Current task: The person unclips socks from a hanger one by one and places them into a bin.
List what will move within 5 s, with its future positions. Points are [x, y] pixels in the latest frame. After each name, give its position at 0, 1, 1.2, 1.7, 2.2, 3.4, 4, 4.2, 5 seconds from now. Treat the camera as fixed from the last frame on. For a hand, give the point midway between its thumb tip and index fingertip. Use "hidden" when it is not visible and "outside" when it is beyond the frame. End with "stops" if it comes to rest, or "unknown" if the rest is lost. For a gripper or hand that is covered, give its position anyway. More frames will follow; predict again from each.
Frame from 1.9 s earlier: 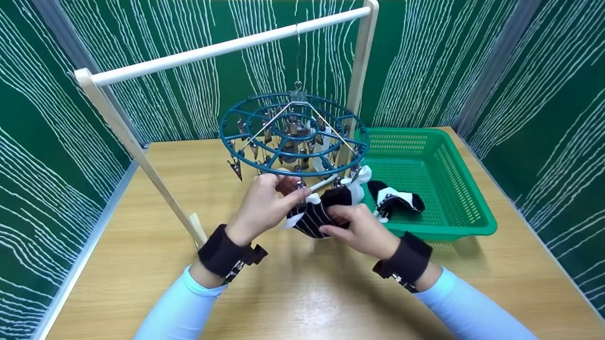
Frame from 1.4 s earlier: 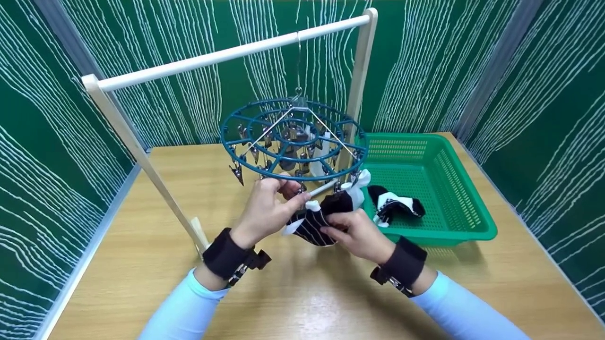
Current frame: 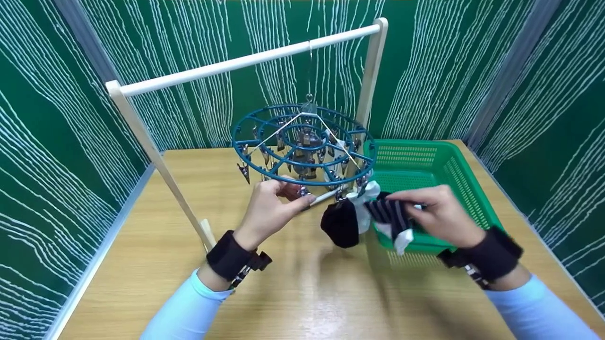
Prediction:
black sock with white stripes: [390, 218] [421, 183] [418, 185] [403, 202] [397, 206] [402, 209] stops
left hand: [322, 194] [321, 197] [320, 198] [320, 199] [317, 198] [316, 196] [309, 193] [298, 193] [301, 175]
right hand: [406, 201] [436, 165] [434, 171] [423, 191] [415, 200] [383, 158] stops

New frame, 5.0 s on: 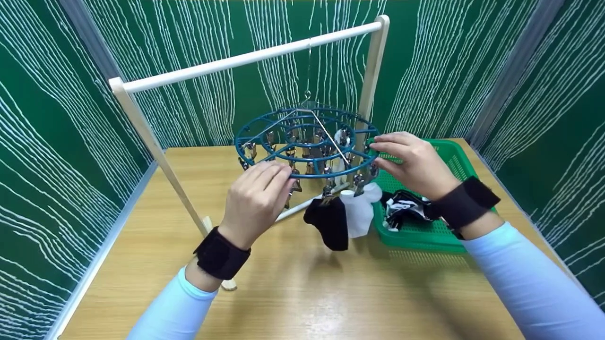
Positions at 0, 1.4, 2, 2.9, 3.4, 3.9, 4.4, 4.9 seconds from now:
plain black sock: [328, 222] [328, 222] [328, 222] [328, 222] [328, 222] [316, 222] [320, 224] [329, 242]
left hand: [304, 172] [317, 195] [326, 196] [326, 197] [324, 196] [322, 196] stops
right hand: [385, 153] [377, 163] [376, 163] [382, 188] [359, 220] [337, 233] [341, 231] [345, 232]

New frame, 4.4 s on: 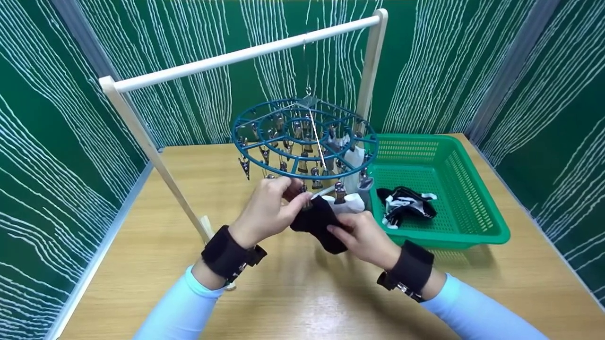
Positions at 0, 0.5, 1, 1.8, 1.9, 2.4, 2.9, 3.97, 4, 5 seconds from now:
plain black sock: [320, 223] [329, 241] [337, 238] [385, 197] [392, 192] [411, 172] [416, 176] [403, 201] stops
left hand: [320, 193] [318, 192] [318, 195] [317, 193] [317, 192] [316, 193] [314, 192] [314, 191] [314, 191] [304, 186]
right hand: [341, 229] [345, 230] [348, 220] [399, 178] [406, 171] [431, 154] [430, 161] [403, 187] [403, 183] [383, 147]

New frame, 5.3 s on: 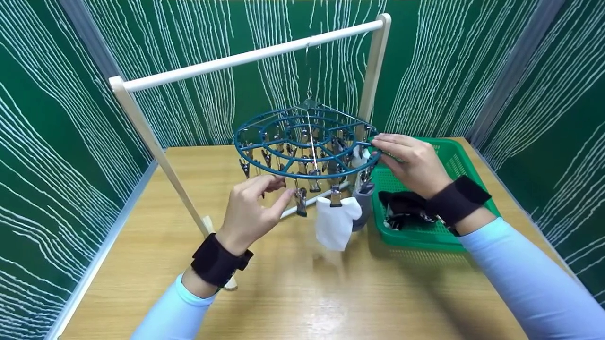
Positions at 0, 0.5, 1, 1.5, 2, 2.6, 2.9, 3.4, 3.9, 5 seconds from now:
left hand: [301, 185] [304, 173] [296, 171] [287, 166] [311, 188] [327, 189] stops
right hand: [388, 148] [390, 148] [388, 150] [383, 154] [381, 154] [380, 156] [380, 158] [380, 163] [381, 181] [337, 230]

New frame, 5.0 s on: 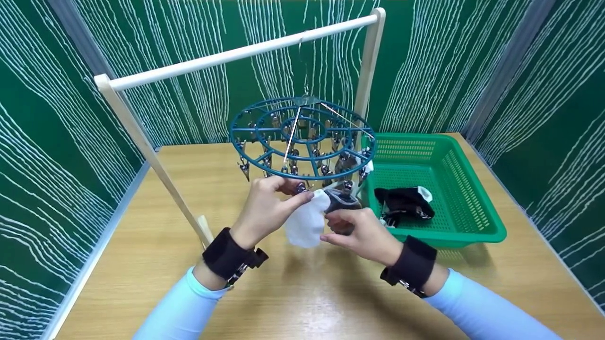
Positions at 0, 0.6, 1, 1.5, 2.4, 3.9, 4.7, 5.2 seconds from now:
white sock: [306, 222] [313, 223] [312, 221] [315, 224] [342, 229] [413, 160] [404, 192] [398, 201]
right hand: [334, 228] [327, 222] [328, 222] [332, 229] [356, 211] [430, 146] [421, 184] [419, 193]

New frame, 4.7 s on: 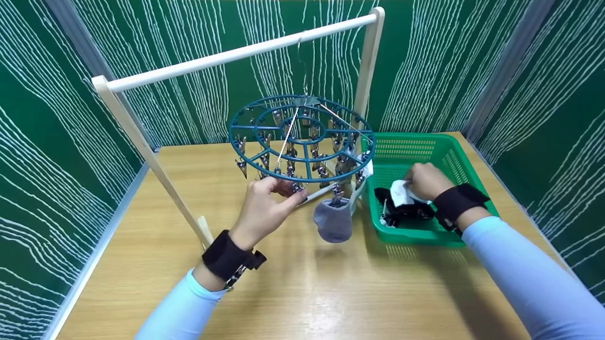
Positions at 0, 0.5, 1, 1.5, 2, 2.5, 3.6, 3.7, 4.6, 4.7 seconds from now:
left hand: [314, 190] [313, 191] [314, 191] [314, 192] [316, 192] [309, 189] [298, 173] [295, 173] [276, 167] [277, 169]
right hand: [421, 184] [419, 192] [415, 193] [399, 154] [385, 142] [383, 139] [384, 145] [383, 147] [374, 161] [373, 161]

